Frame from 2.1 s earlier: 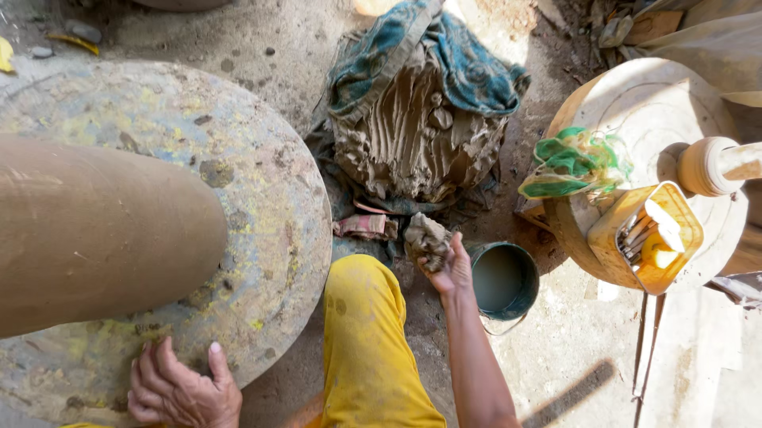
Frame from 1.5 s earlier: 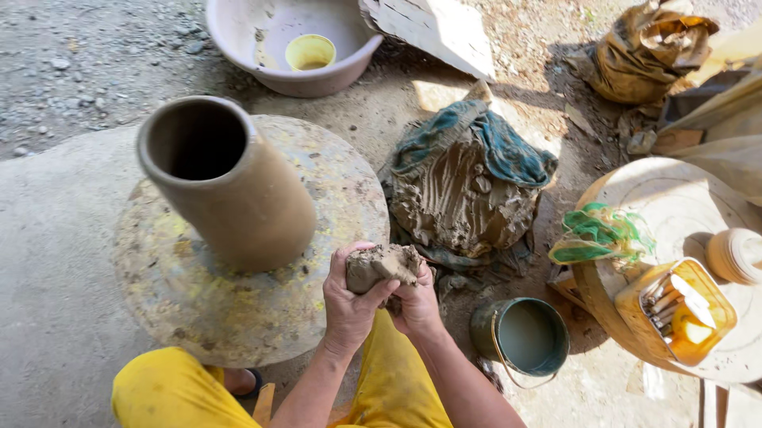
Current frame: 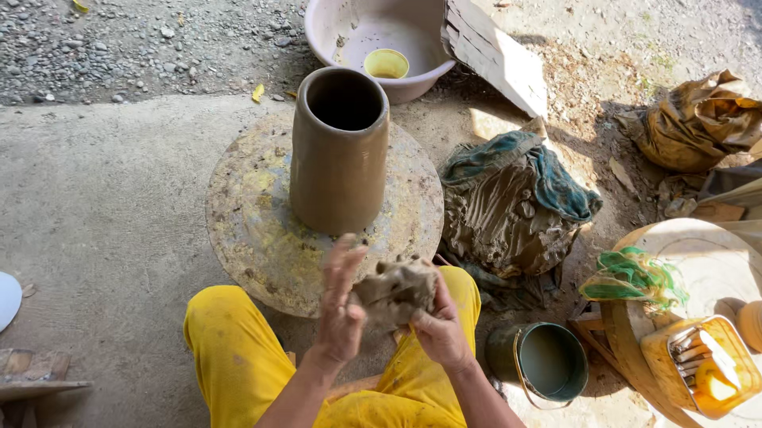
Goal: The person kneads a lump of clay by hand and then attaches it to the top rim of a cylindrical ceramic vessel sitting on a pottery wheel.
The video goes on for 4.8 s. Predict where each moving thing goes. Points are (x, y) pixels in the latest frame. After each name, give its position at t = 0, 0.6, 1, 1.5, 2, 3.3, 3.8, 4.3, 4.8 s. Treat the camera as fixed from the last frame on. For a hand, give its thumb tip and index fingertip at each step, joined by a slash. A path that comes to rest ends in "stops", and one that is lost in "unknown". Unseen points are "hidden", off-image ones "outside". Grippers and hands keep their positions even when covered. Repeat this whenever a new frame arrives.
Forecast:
lump of brown clay: (395, 294) (383, 275) (391, 274) (394, 281) (409, 274) (409, 264) (400, 278) (407, 256) (403, 256)
left hand: (356, 307)/(364, 247) (365, 250)/(374, 262) (371, 285)/(376, 241) (386, 257)/(383, 260) (415, 285)/(405, 235) (372, 269)/(369, 236) (381, 249)/(368, 280) (411, 284)/(379, 227) (398, 272)/(362, 225)
right hand: (417, 314)/(423, 262) (412, 308)/(439, 245) (410, 287)/(419, 247) (404, 285)/(410, 245) (397, 305)/(418, 244) (422, 288)/(432, 238) (405, 274)/(412, 268) (409, 267)/(411, 258) (407, 279)/(408, 225)

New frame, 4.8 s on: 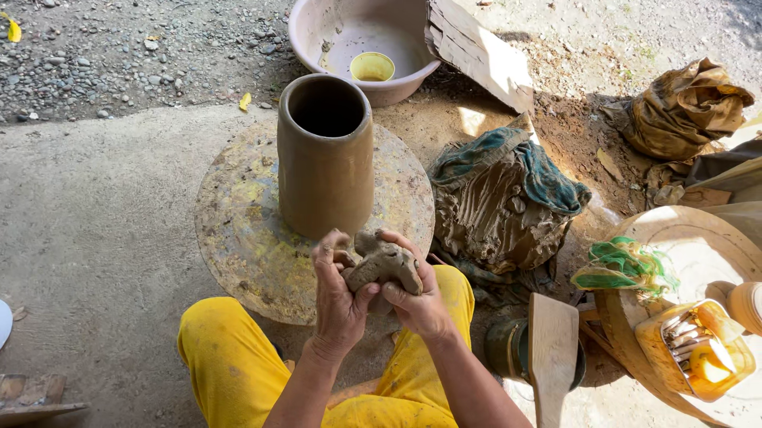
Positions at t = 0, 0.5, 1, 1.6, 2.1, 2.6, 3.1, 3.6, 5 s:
lump of brown clay: (381, 266) (387, 271) (391, 271) (375, 303) (388, 276) (380, 284) (381, 284) (363, 284) (401, 295)
left hand: (375, 284)/(338, 239) (384, 269)/(362, 251) (389, 292)/(359, 261) (392, 357)/(375, 249) (356, 318)/(358, 226) (379, 267)/(370, 268) (378, 321)/(333, 248) (339, 258)/(341, 260) (400, 304)/(394, 262)
right hand: (386, 290)/(385, 235) (385, 270)/(388, 260) (399, 277)/(394, 254) (398, 273)/(393, 260) (394, 318)/(398, 239) (374, 291)/(379, 280) (403, 288)/(402, 249) (405, 299)/(435, 236) (390, 319)/(395, 269)

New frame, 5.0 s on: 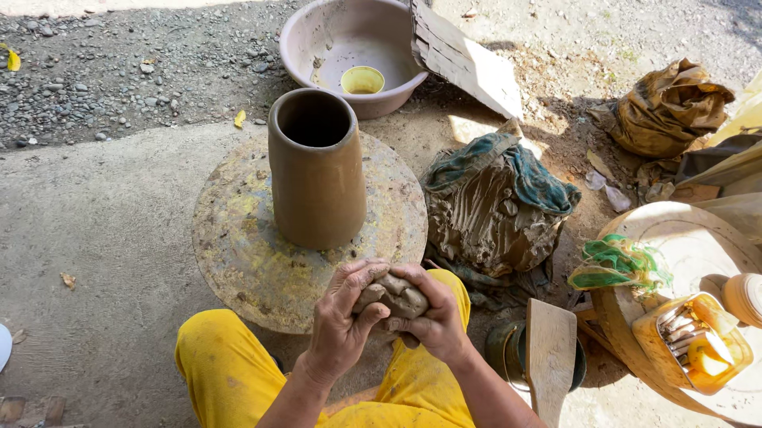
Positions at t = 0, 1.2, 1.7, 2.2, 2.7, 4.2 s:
lump of brown clay: (392, 297) (390, 272) (397, 275) (402, 283) (389, 291) (366, 327)
left hand: (389, 306)/(382, 265) (374, 265)/(373, 266) (408, 318)/(367, 262) (392, 314)/(343, 237) (377, 286)/(372, 275) (315, 320)/(359, 253)
right hand: (383, 322)/(387, 273) (384, 323)/(412, 251) (407, 271)/(417, 252) (421, 294)/(420, 267) (387, 293)/(388, 279) (372, 360)/(376, 282)

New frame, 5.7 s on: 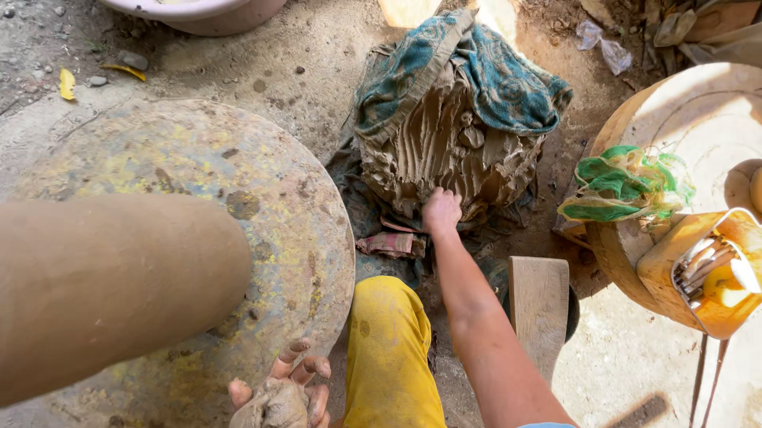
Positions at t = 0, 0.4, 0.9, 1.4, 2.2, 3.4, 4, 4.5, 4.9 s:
lump of brown clay: (274, 407) outside outside outside outside outside outside outside outside
smaller chunk of brown clay: hidden (442, 233) (377, 370) outside hidden hidden hidden hidden hidden
left hand: (228, 380)/(306, 342) (244, 388)/(311, 353) (236, 419)/(309, 408) outside/(252, 411) (242, 426)/(253, 402) (169, 427)/(221, 392) outside/(262, 421) (191, 409)/(239, 368) outside/(186, 398)
right hand: (432, 203)/(437, 197) (446, 228)/(444, 218) (399, 383)/(384, 326) outside outside/(302, 424) outside/(305, 413) outside outside outside

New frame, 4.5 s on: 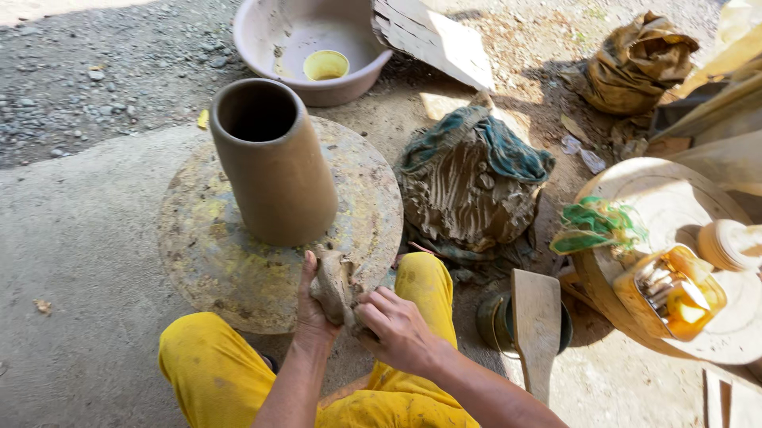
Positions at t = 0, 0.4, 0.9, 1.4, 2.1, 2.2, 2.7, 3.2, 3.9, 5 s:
lump of brown clay: (337, 289) (317, 281) (359, 294) (391, 288) (365, 296) (329, 271) (357, 295) (371, 298) (353, 319) (369, 307)
left hand: (308, 259)/(333, 253) (269, 267)/(314, 242) (332, 262)/(345, 258) (390, 306)/(382, 255) (340, 252)/(346, 254) (294, 250)/(323, 241) (317, 265)/(364, 254) (383, 324)/(360, 229) (334, 272)/(329, 259) (360, 294)/(358, 243)
right hand: (358, 330)/(360, 316) (646, 330)/(642, 275) (426, 271)/(412, 253) (393, 316)/(383, 274) (374, 314)/(366, 298) (392, 320)/(385, 297) (394, 287)/(376, 271) (384, 338)/(366, 290) (354, 324)/(350, 314) (363, 333)/(358, 299)

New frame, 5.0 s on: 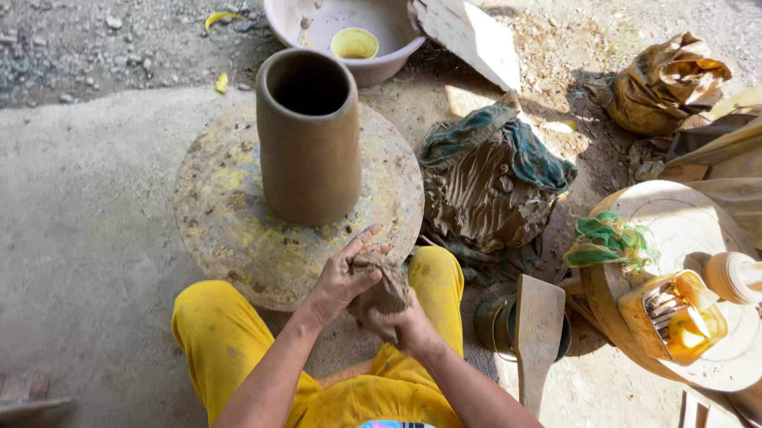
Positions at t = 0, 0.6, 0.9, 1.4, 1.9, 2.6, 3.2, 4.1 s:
lump of brown clay: (381, 289) (350, 282) (320, 266) (387, 273) (384, 261) (328, 267) (395, 273) (384, 263)
left hand: (380, 275)/(376, 225) (312, 236)/(329, 233) (285, 241)/(326, 227) (364, 283)/(348, 218) (393, 275)/(372, 219) (283, 242)/(324, 225) (348, 253)/(362, 204) (379, 268)/(350, 197)
right hand: (372, 315)/(368, 281) (361, 319)/(364, 300) (434, 282)/(440, 250) (382, 324)/(387, 254) (370, 278)/(374, 247) (644, 258)/(655, 222) (382, 321)/(409, 230) (374, 310)/(417, 230)

